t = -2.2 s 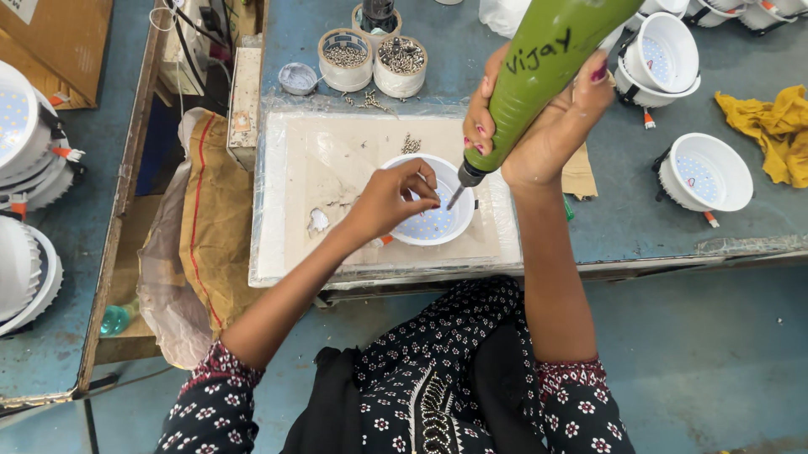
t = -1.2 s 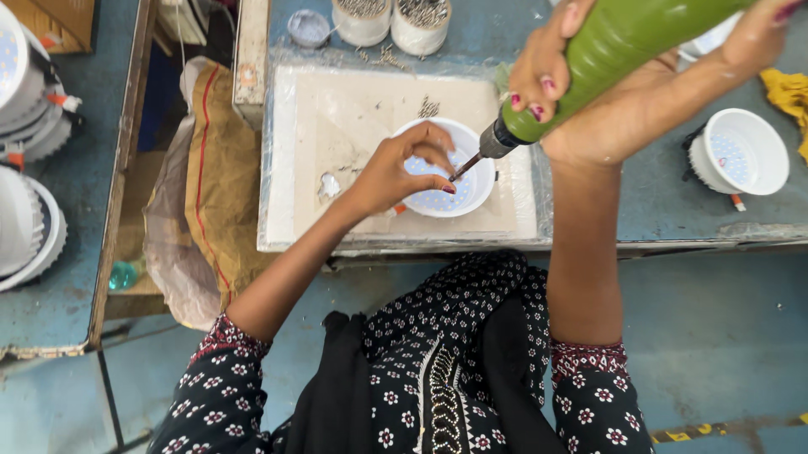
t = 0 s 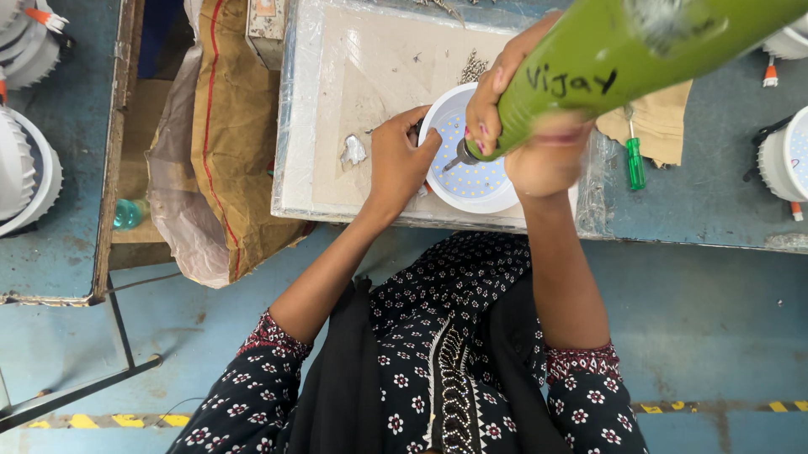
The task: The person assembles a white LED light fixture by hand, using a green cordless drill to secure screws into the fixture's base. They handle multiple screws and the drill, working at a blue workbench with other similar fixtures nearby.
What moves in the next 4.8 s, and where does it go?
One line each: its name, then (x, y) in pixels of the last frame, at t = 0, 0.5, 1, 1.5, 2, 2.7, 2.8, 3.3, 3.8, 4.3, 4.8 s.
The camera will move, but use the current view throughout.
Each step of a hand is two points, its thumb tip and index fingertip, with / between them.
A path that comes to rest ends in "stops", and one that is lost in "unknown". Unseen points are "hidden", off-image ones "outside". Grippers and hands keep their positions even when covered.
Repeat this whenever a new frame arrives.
green electric screwdriver: (606, 63) (606, 115) (680, 91) (729, 123) (696, 145) (701, 98) (734, 63) (709, 40) (716, 29) (703, 22) outside
white round LED light fixture: (473, 150) (467, 147) (483, 143) (483, 147) (488, 147) (489, 141) (488, 141) (489, 143) (487, 144) (485, 147) (481, 137)
left hand: (435, 132)/(440, 111) (434, 128)/(440, 110) (442, 129)/(444, 98) (451, 117)/(479, 85) (452, 115)/(480, 84) (450, 111)/(476, 83) (449, 110)/(476, 82) (449, 111)/(474, 83) (449, 112)/(475, 84) (447, 115)/(473, 84) (450, 99)/(471, 64)
right hand: (555, 99)/(512, 83) (452, 153)/(456, 132) (568, 114)/(588, 93) (608, 128)/(629, 117) (587, 138)/(614, 121) (623, 89)/(646, 76) (650, 59)/(674, 46) (636, 43)/(653, 34) (642, 23)/(668, 17) (624, 27)/(677, 19) outside

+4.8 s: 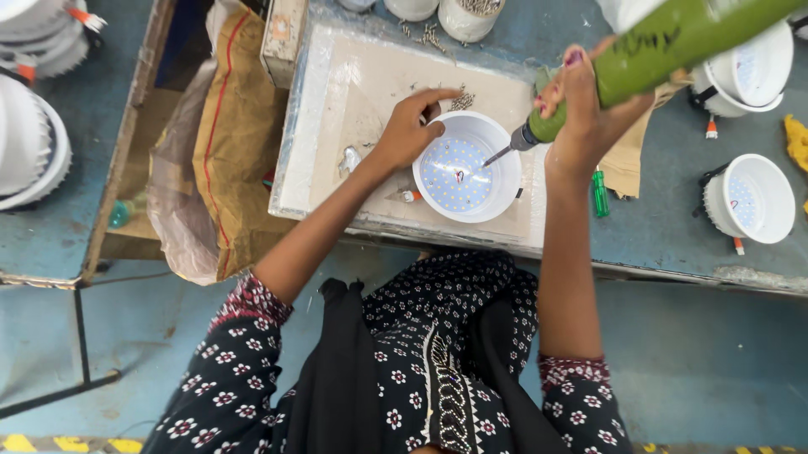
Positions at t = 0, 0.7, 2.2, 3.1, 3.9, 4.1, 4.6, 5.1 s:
green electric screwdriver: (644, 57) hidden hidden (615, 67) (618, 65) (612, 60) (632, 62) (625, 52)
white round LED light fixture: (466, 166) (474, 137) (454, 167) stops
small black cable clamp: hidden (482, 162) (457, 165) stops
left hand: (441, 131)/(461, 104) (441, 144)/(449, 138) (446, 213)/(442, 138) (450, 184)/(452, 169) stops
right hand: (577, 57)/(601, 55) (584, 120)/(582, 99) unknown

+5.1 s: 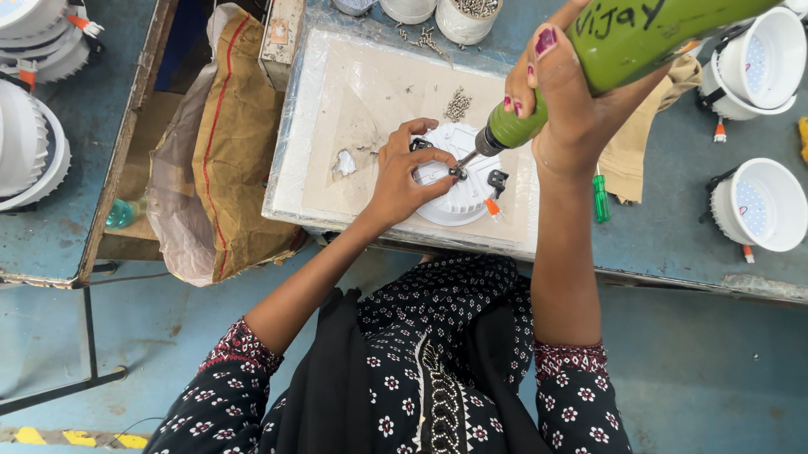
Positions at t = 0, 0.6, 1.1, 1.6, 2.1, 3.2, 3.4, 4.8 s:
green electric screwdriver: (612, 44) (607, 55) (594, 80) hidden hidden (481, 94) stops
small black cable clamp: (458, 173) (457, 173) (459, 170) (441, 169) (458, 183) (433, 162) (434, 167) (468, 181)
left hand: (452, 187)/(451, 171) (452, 188)/(452, 172) (453, 184)/(451, 168) (432, 181)/(432, 168) (450, 191)/(453, 180) (425, 164)/(425, 158) (427, 170)/(427, 164) (459, 188)/(459, 182)
right hand: (553, 42)/(616, 4) (554, 74)/(575, 29) (555, 45)/(551, 46) unknown

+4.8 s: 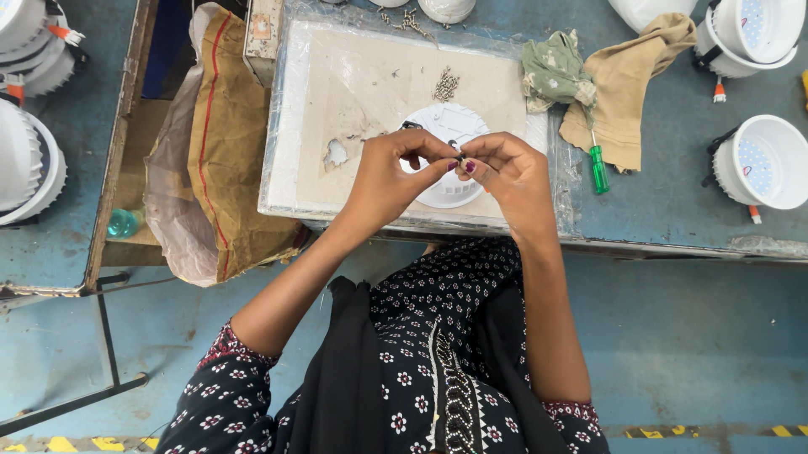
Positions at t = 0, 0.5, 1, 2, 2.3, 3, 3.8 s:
small black cable clamp: (460, 158) (464, 187) (537, 130) (487, 151) (487, 151) (472, 149) (454, 154)
left hand: (450, 165)/(450, 159) (452, 195)/(455, 185) (461, 174)/(473, 144) (450, 140)/(462, 129) (437, 157)/(455, 147) (441, 187)/(459, 161) (427, 191)/(450, 167)
right hand: (467, 165)/(468, 152) (469, 187)/(471, 177) (528, 142)/(535, 132) (487, 154)/(488, 145) (487, 153)/(490, 144) (475, 155)/(475, 143) (474, 160)/(462, 149)

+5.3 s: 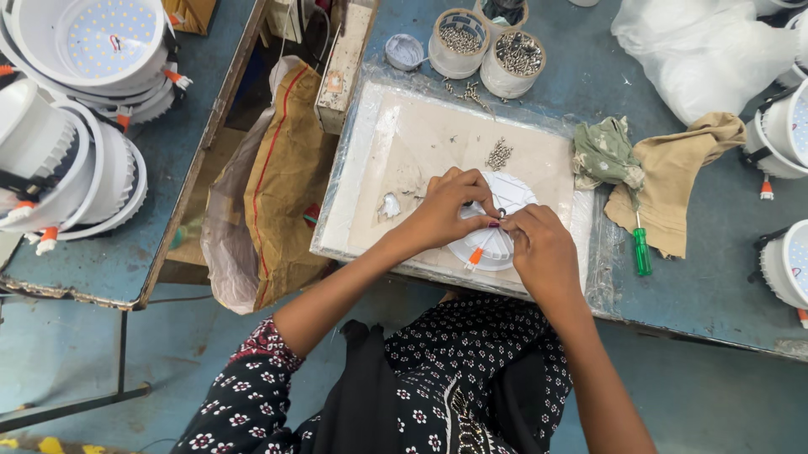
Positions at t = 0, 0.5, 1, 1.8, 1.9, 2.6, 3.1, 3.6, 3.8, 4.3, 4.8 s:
green electric screwdriver: hidden hidden hidden (660, 145) (657, 149) (667, 160) (653, 166) (650, 156) (654, 162) (682, 187) (654, 150)
left hand: (493, 228)/(489, 219) (496, 232)/(490, 224) (496, 232)/(504, 223) (496, 236)/(494, 227) (497, 236)/(497, 225) (498, 235)/(500, 225) (497, 237)/(500, 225) (494, 239)/(502, 226) (493, 238)/(501, 226) (486, 227)/(502, 211) (488, 191)/(504, 171)
right hand: (511, 229)/(506, 225) (496, 95)/(501, 58) unknown

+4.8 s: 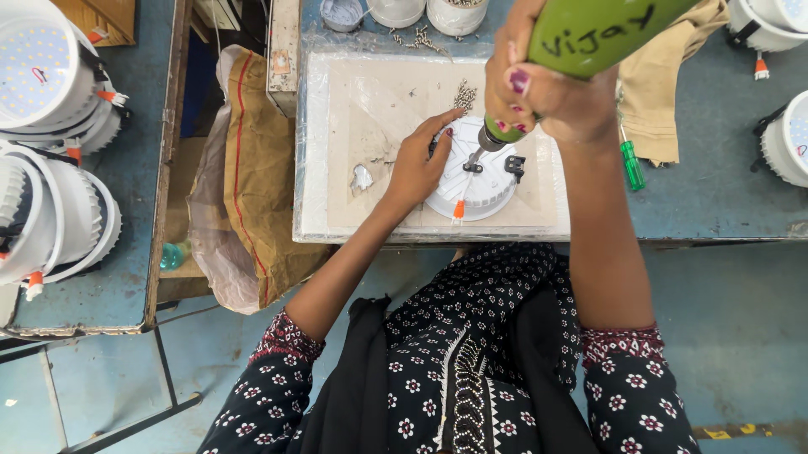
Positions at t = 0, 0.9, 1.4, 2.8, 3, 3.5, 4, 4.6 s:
green electric screwdriver: (587, 38) (587, 50) (595, 54) (563, 40) (558, 51) (548, 8) outside outside
white round LED light fixture: (470, 168) (469, 167) (468, 168) (470, 170) (469, 170) (502, 166) (518, 171) outside
left hand: (448, 135)/(460, 110) (445, 135)/(458, 112) (444, 134)/(457, 112) (444, 134)/(458, 111) (442, 134)/(455, 110) (442, 184)/(466, 159) (468, 166)/(497, 157) outside
right hand: (520, 82)/(524, 58) (512, 65)/(532, 37) (510, 78)/(534, 55) (509, 47)/(575, 14) (491, 71)/(559, 28) (543, 26)/outside (630, 60)/(649, 27) (641, 134)/(618, 138)

